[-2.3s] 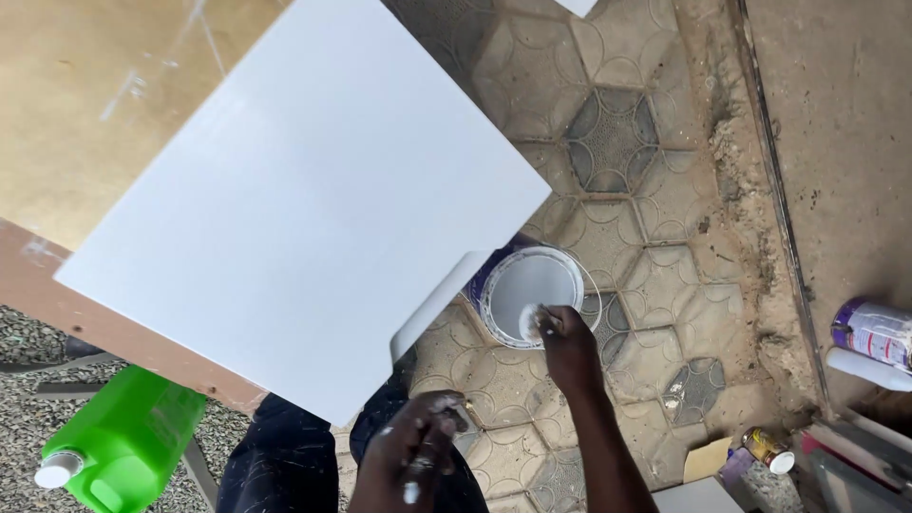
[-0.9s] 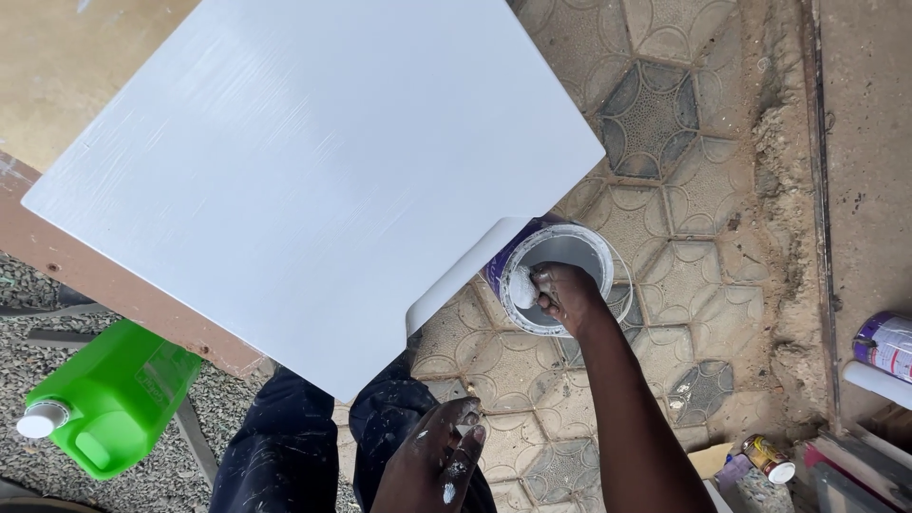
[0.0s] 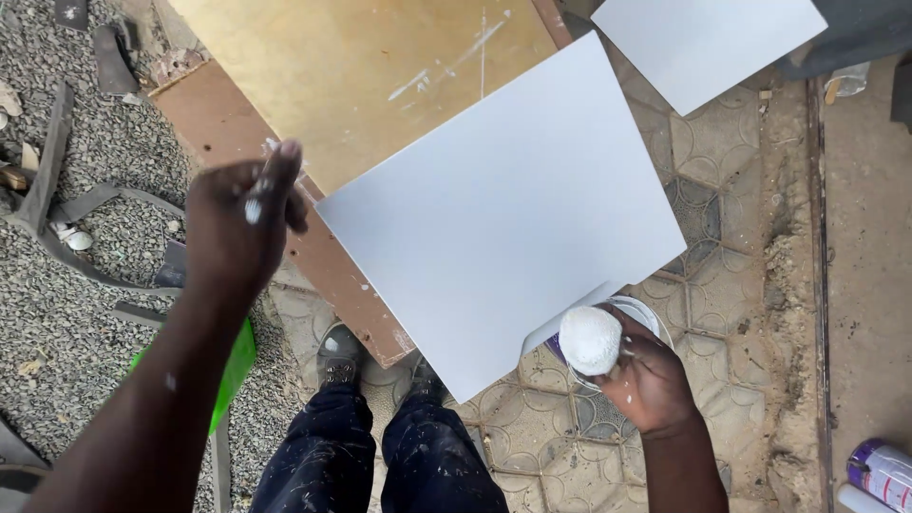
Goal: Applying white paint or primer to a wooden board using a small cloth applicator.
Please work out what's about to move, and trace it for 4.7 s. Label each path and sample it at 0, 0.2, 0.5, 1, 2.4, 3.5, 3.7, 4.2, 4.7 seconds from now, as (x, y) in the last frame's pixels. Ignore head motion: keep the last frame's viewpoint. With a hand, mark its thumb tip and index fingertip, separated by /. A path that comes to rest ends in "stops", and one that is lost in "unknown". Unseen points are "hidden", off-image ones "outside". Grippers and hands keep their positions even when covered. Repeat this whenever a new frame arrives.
small paint-soaked cloth applicator pad: (590, 341) (561, 288) (539, 255) (569, 171) (677, 89) (461, 213) (370, 272) (707, 63) (666, 299)
left hand: (293, 146)/(305, 225) (324, 72)/(289, 154) (341, 78)/(287, 142) (335, 91)/(301, 133) (351, 87)/(295, 140) (354, 82)/(302, 139) (351, 86)/(299, 142) (353, 83)/(292, 134) (314, 83)/(294, 168)
right hand: (621, 341)/(596, 309) (591, 289)/(568, 267) (563, 265)/(551, 238) (595, 185)/(580, 178) (680, 77)/(716, 59) (445, 210)/(457, 211) (377, 304)/(359, 263) (724, 57)/(740, 50) (692, 315)/(681, 298)

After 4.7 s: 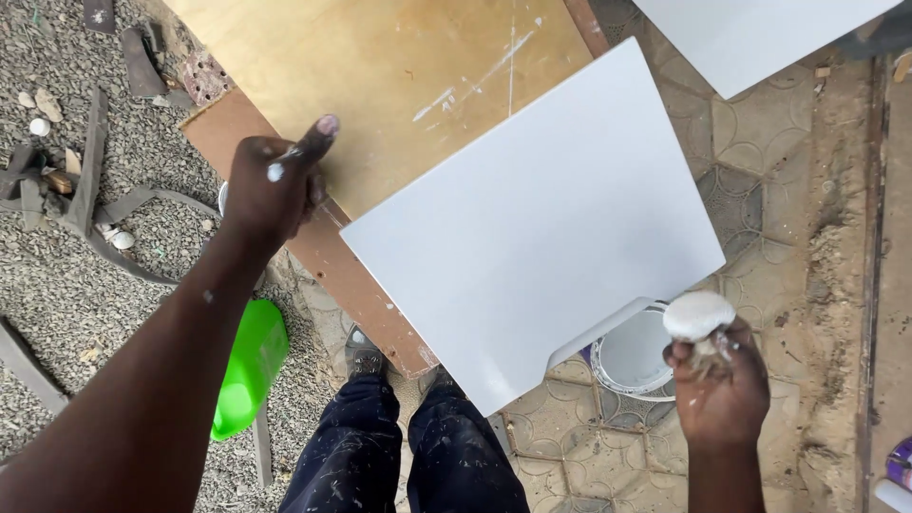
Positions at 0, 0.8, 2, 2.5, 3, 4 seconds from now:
small paint-soaked cloth applicator pad: (698, 319) (625, 328) (608, 345) (617, 364) (605, 328) (554, 256)
left hand: (332, 119)/(316, 204) (618, 454)/(609, 433) (587, 455)/(574, 433) (581, 461)/(581, 464) (353, 289)/(371, 343) (371, 131)/(347, 172)
right hand: (726, 338)/(715, 318) (628, 329)/(622, 324) (624, 345)/(620, 340) (627, 344)/(633, 353) (632, 349)/(614, 310) (554, 255)/(558, 250)

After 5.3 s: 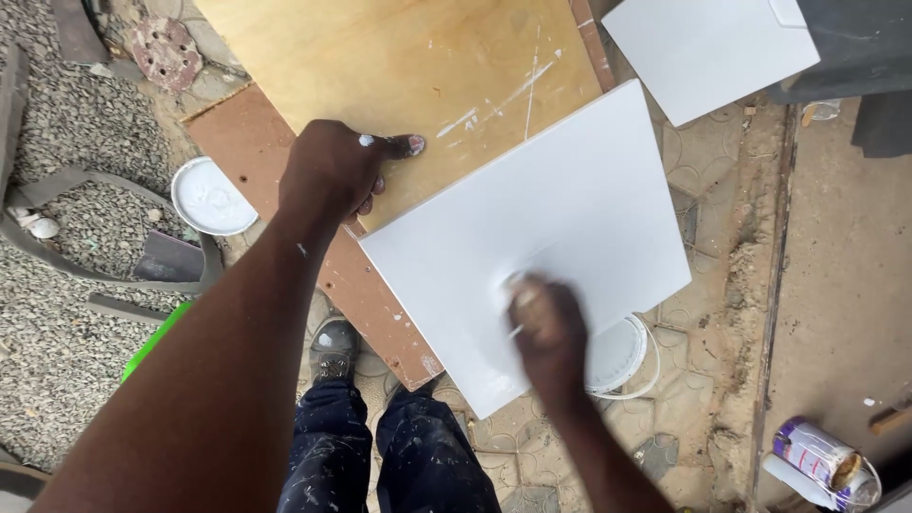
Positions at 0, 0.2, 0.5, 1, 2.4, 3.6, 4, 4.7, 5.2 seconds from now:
small paint-soaked cloth applicator pad: (514, 292) (422, 349) (683, 172) (354, 393) (584, 326) (589, 371) (593, 369) (583, 347) (586, 372)
left hand: (402, 145)/(384, 178) (404, 144)/(383, 175) (401, 143)/(380, 174) (420, 145)/(371, 183) (563, 454)/(549, 425) (553, 378)/(560, 371) (563, 385)/(557, 372) (547, 398)/(541, 377) (559, 387)/(557, 366)
right hand: (509, 293)/(518, 292) (421, 377)/(409, 356) (681, 168)/(689, 160) (356, 427)/(355, 399) (582, 324)/(577, 331) (602, 361)/(601, 364) (597, 357)/(597, 364) (598, 344)/(592, 343) (598, 359)/(594, 355)

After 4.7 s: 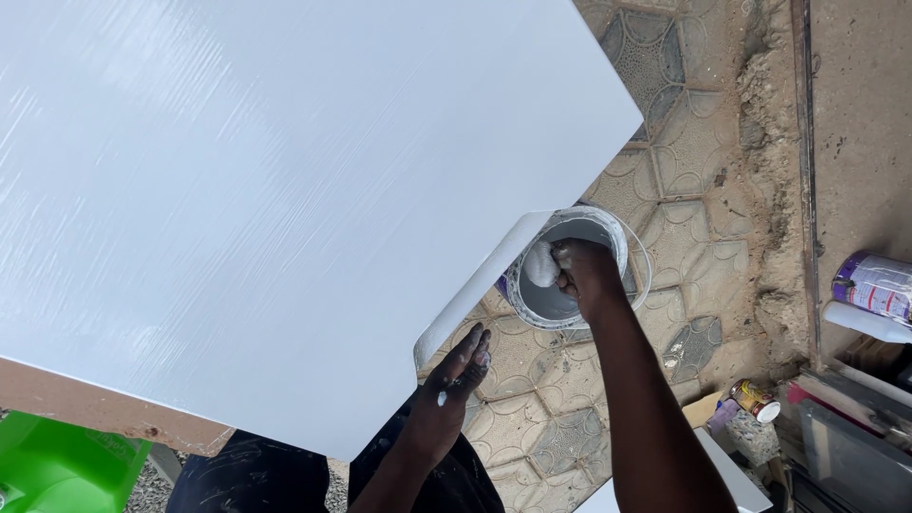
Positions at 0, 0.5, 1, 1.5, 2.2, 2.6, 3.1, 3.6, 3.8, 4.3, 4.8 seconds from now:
small paint-soaked cloth applicator pad: (542, 265) (548, 299) (571, 358) (429, 294) (314, 373) outside (239, 418) (451, 151) (202, 462) outside outside
left hand: (484, 360)/(481, 327) (501, 336)/(504, 303) (548, 510)/(566, 475) outside outside outside outside outside outside outside outside
right hand: (560, 255)/(552, 256) (559, 276)/(552, 273) (598, 346)/(568, 331) (428, 307)/(453, 255) (324, 410)/(283, 381) outside (265, 455)/(200, 422) (450, 136)/(457, 150) (259, 512)/(163, 484) outside outside

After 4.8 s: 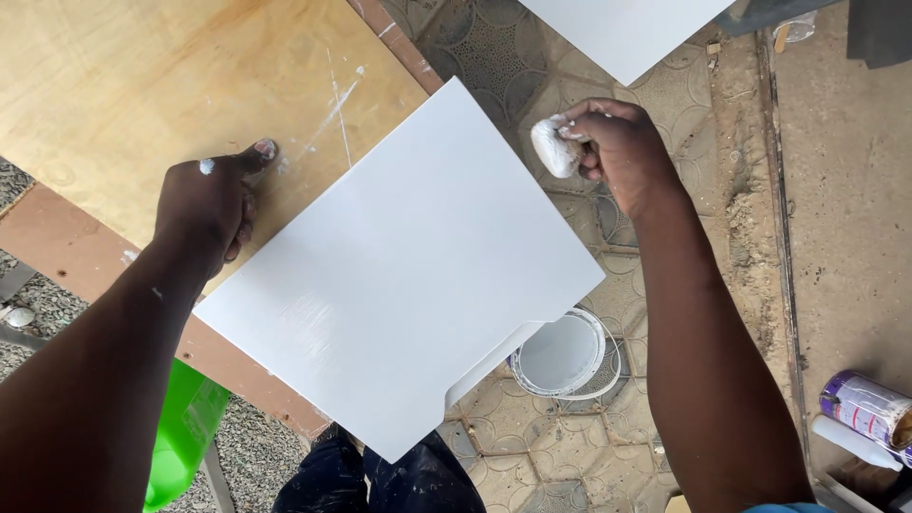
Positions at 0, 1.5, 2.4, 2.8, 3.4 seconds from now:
small paint-soaked cloth applicator pad: (556, 145) (594, 260) (379, 443) (417, 475) outside
left hand: (273, 146)/(248, 194) (272, 147)/(251, 189) (260, 151)/(244, 193) (251, 145)/(240, 204) (232, 144)/(228, 213)
right hand: (575, 130)/(566, 123) (603, 275)/(595, 249) (374, 463)/(375, 457) (434, 479)/(435, 466) outside

